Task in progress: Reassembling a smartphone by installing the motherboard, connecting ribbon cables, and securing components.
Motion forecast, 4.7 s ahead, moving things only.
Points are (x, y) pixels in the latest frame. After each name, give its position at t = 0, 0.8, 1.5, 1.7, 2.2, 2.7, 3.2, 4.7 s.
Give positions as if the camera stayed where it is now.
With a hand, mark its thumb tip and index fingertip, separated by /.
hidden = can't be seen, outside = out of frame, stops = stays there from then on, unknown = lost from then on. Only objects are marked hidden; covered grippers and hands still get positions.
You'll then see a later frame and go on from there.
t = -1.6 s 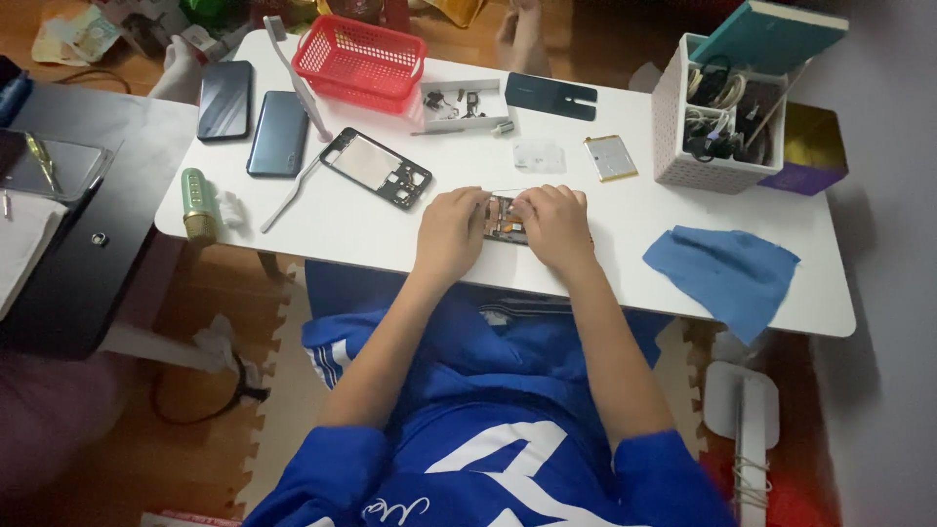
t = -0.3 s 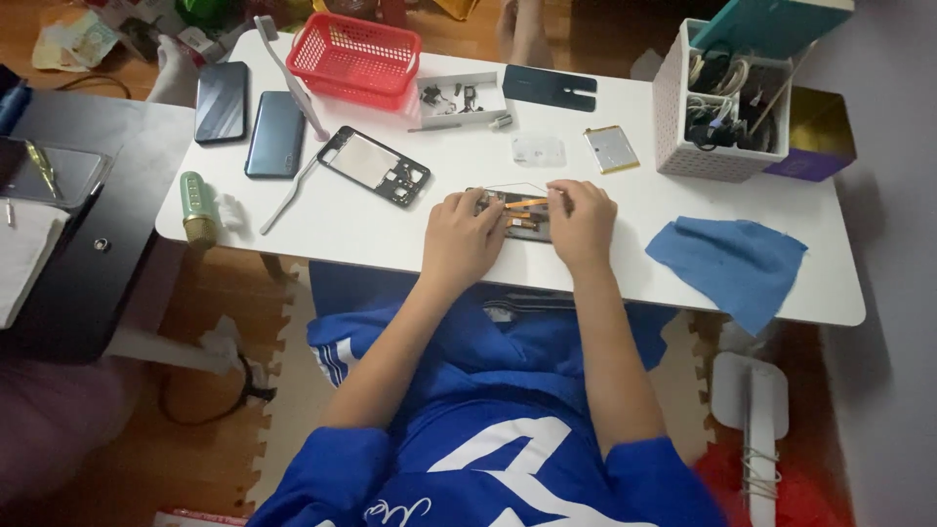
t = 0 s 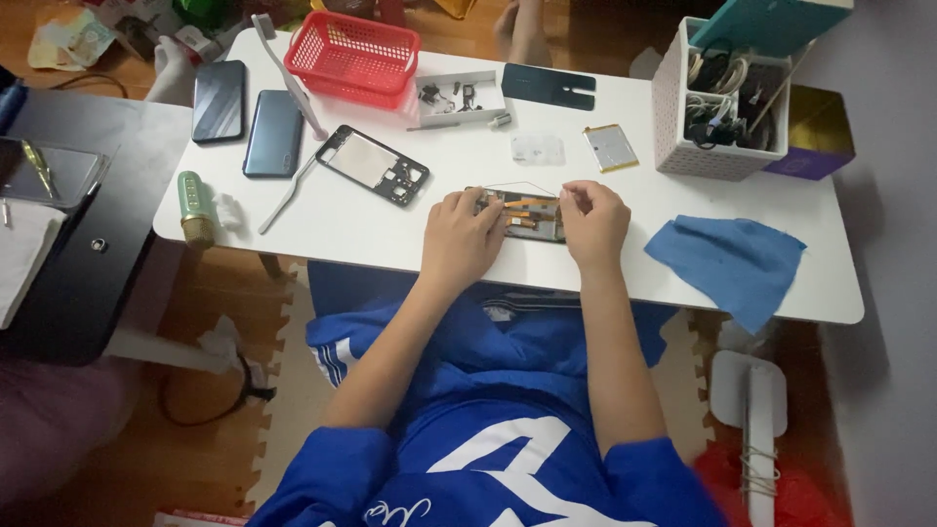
orange ribbon cable: (527, 203) (530, 209) (547, 214) (547, 214) (547, 210) (547, 210) (545, 208) (535, 208)
left hand: (501, 222)/(501, 208) (505, 223)/(507, 204) (538, 241)/(535, 212) (537, 243)/(536, 214) (541, 245)/(540, 214) (538, 248)/(539, 215) (538, 247)/(540, 216) (530, 233)/(519, 208)
right hand: (566, 194)/(566, 190) (565, 208)/(571, 198) (569, 215)/(572, 208) (562, 218)/(568, 207) (563, 213)/(567, 207) (568, 208)/(567, 206) (568, 209)/(571, 204) (570, 214)/(561, 216)

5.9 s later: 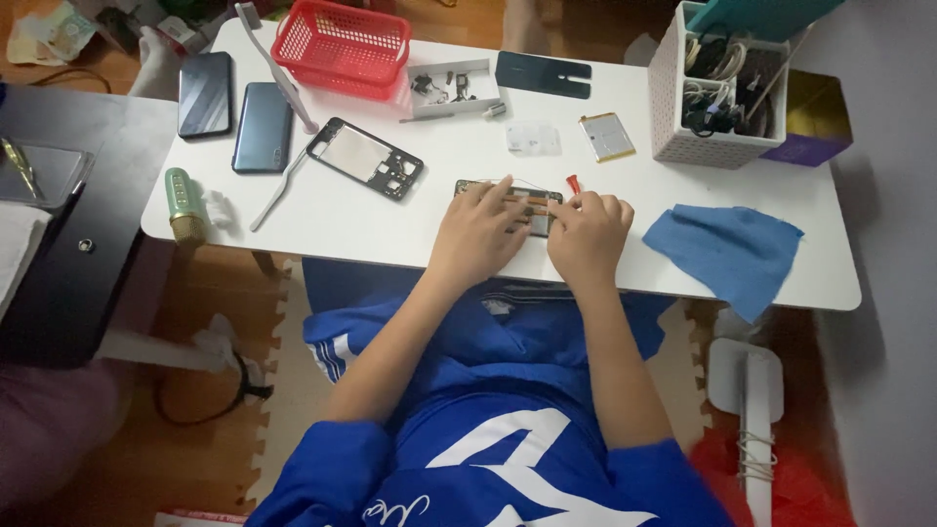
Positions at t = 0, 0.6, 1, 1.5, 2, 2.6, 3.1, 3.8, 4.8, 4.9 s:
orange ribbon cable: (533, 202) (526, 197) (521, 196) (517, 197) stops
left hand: (526, 230)/(524, 203) (516, 219)/(504, 190) (511, 215)/(492, 191) (501, 214)/(489, 203) (503, 210)/(491, 206) (502, 212)/(490, 203) (504, 213)/(493, 200) (503, 212)/(493, 201) (487, 211)/(492, 193) (488, 213)/(492, 194)
right hand: (569, 211)/(551, 207) (569, 212)/(551, 208) (572, 211)/(552, 208) (572, 205)/(554, 207) (571, 208)/(553, 204) (552, 197)/(543, 185) (552, 201)/(543, 192) (551, 197)/(543, 192) (537, 196)/(531, 193) (537, 195)/(533, 195)

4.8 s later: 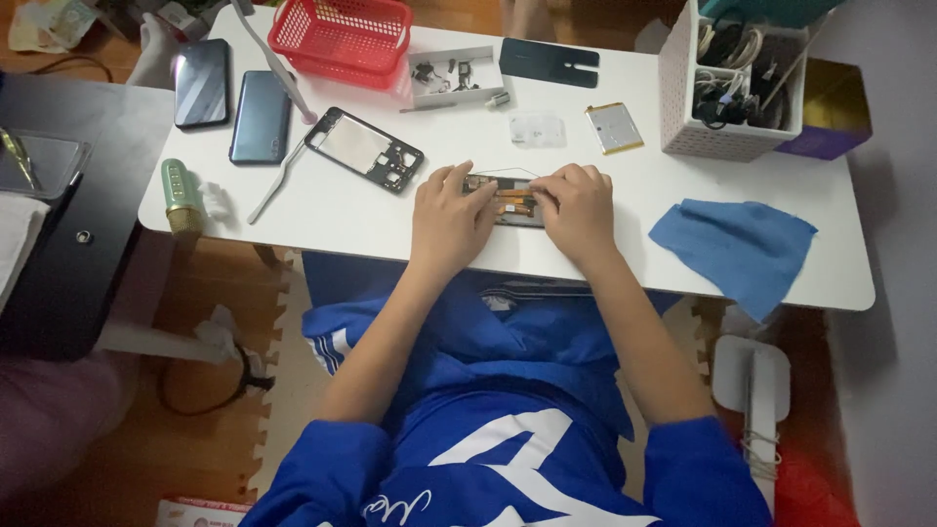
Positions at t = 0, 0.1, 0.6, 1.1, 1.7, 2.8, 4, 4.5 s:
orange ribbon cable: (514, 193) (515, 192) (513, 190) (517, 190) (518, 188) (524, 186) (541, 193) (541, 192)
left hand: (488, 206)/(493, 187) (489, 208)/(493, 188) (490, 207)/(492, 193) (495, 207)/(489, 199) (499, 206)/(492, 196) (503, 209)/(494, 193) (552, 220)/(542, 191) (548, 222)/(544, 191)
right hand: (541, 191)/(534, 188) (541, 190)/(536, 189) (544, 189)/(537, 189) (566, 191)/(552, 186) (577, 199)/(561, 189) (580, 194)/(568, 183) (576, 204)/(557, 190) (574, 208)/(552, 197)

